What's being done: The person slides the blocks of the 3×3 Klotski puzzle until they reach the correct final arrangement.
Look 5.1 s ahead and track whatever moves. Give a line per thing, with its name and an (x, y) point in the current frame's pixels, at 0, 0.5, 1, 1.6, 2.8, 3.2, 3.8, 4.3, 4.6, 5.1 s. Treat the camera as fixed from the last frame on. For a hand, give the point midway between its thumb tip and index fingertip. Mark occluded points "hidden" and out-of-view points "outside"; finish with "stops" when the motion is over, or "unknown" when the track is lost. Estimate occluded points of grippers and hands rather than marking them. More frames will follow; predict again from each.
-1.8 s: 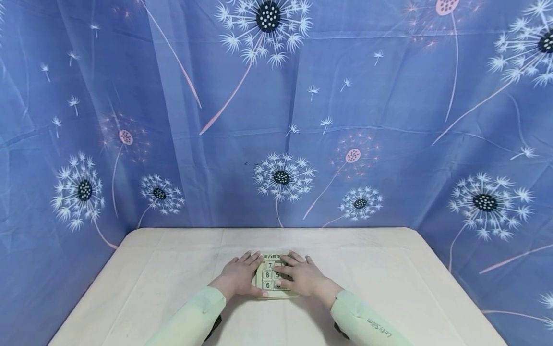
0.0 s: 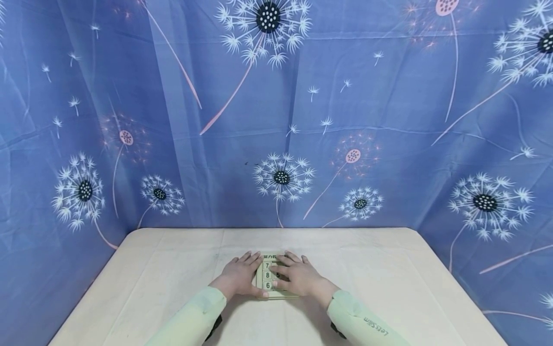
right hand: (273, 277) (279, 274) (290, 272) (293, 273) (289, 274) (288, 274) (286, 274) stops

